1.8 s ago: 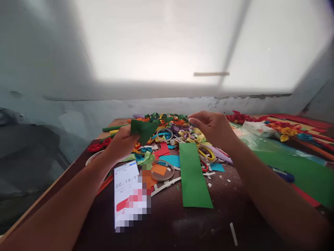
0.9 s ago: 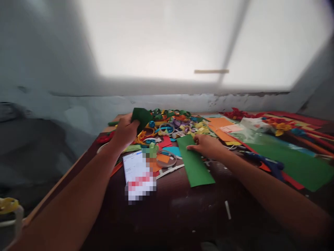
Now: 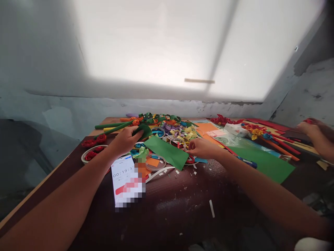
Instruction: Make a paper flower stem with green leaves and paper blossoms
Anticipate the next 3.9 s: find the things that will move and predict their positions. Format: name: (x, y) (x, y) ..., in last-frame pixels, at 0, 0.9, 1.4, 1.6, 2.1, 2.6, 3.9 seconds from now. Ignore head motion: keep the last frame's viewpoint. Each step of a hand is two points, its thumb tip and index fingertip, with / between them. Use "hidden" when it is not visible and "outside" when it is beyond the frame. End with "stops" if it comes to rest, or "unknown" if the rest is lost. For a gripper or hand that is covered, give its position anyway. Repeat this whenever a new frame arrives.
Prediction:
red and yellow handled scissors: (189, 149) (204, 117) (171, 134) (168, 142) (169, 141) stops
folded dark green paper square: (142, 131) (146, 137) (138, 134) stops
left hand: (145, 131)/(143, 137) (148, 134)/(147, 139) (143, 126)/(140, 134) (141, 122)/(140, 131) (139, 120)/(135, 131) (141, 121)/(138, 131) (145, 125)/(141, 131)
right hand: (187, 152)/(192, 152) (206, 123)/(206, 117) (173, 132)/(169, 150) (171, 142)/(172, 158) (171, 140)/(172, 156) stops

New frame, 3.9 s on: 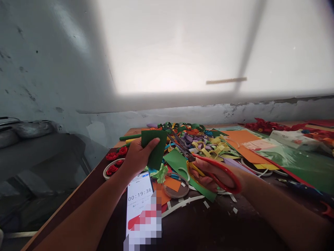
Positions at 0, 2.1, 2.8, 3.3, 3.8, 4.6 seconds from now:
red and yellow handled scissors: (194, 159) hidden (202, 174) stops
folded dark green paper square: (154, 147) (163, 167) (178, 157) (181, 160) (188, 147) (183, 160)
green paper piece: hidden hidden hidden (167, 143) (165, 144) (175, 170)
left hand: (162, 139)/(158, 144) (170, 176)/(171, 173) (176, 145)/(179, 155) (184, 157)/(183, 151) (170, 144)/(155, 121) (187, 156)/(180, 162)

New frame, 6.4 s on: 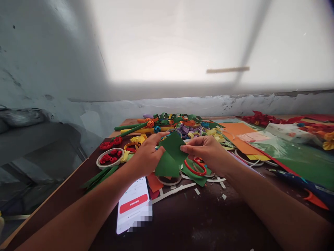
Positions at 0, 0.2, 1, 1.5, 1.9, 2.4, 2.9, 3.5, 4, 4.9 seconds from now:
red and yellow handled scissors: (193, 165) (193, 165) (198, 141) (181, 160) (183, 159) (183, 158) (184, 157) (195, 144) (192, 148) (179, 164)
folded dark green paper square: (175, 146) (176, 140) (147, 126) (142, 121) (141, 120) (140, 119) (144, 121) (176, 152) (164, 136) (140, 123)
green paper piece: (167, 165) (170, 172) stops
left hand: (171, 143)/(171, 136) (172, 138)/(177, 140) (150, 129)/(149, 131) (146, 123)/(146, 128) (146, 122)/(145, 127) (146, 120)/(145, 125) (149, 122)/(144, 120) (168, 155)/(175, 148) (164, 129)/(160, 147) (140, 118)/(141, 138)
right hand: (179, 150)/(184, 152) (179, 144)/(185, 146) (183, 151)/(193, 151) (183, 158)/(192, 188) (185, 156)/(194, 185) (187, 155)/(193, 186) (193, 141)/(200, 184) (182, 144)/(183, 155) (176, 158)/(182, 167) (174, 165)/(183, 188)

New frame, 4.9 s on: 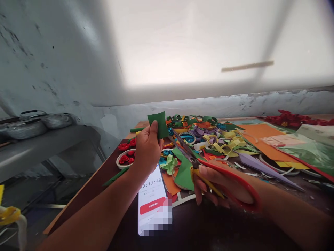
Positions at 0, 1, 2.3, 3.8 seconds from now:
red and yellow handled scissors: (199, 167) (204, 160) (209, 169) (209, 169)
folded dark green paper square: (158, 125) (169, 129) (198, 147) (200, 145)
left hand: (158, 120)/(159, 139) (166, 128)/(164, 148) (190, 144)/(179, 161) (202, 153)/(188, 158)
right hand: (195, 168)/(205, 193) (208, 153)/(206, 190) (204, 144)/(203, 137) (202, 152)/(215, 150)

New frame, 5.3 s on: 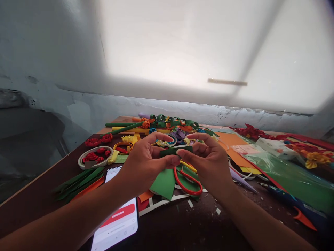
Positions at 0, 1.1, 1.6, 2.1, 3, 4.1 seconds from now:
folded dark green paper square: (176, 151) (171, 143) (175, 149) (185, 143) (174, 139) (173, 146)
left hand: (185, 157)/(172, 141) (174, 150)/(162, 138) (172, 151)/(165, 135) (157, 142)/(161, 129) (180, 157)/(170, 158) (177, 156)/(164, 122)
right hand: (177, 151)/(186, 139) (193, 138)/(192, 140) (178, 162)/(178, 148) (184, 149)/(189, 140) (181, 152)/(184, 140) (180, 151)/(181, 141)

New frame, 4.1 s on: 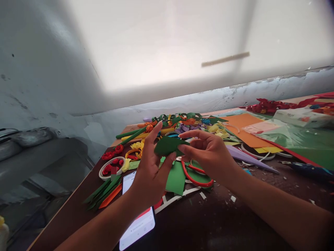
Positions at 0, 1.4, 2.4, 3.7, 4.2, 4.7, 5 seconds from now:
folded dark green paper square: (170, 146) (178, 145) (179, 141) (174, 143) (176, 142) stops
left hand: (176, 155)/(158, 125) (171, 150)/(171, 167) (175, 151)/(171, 168) (171, 148)/(173, 170) (172, 149)/(168, 169) (173, 151)/(173, 168) (182, 156)/(180, 164)
right hand: (177, 150)/(179, 139) (181, 170)/(173, 169) (175, 157)/(188, 135) (181, 159)/(182, 163) (177, 160)/(179, 160) (176, 159)/(184, 147) (179, 157)/(188, 136)

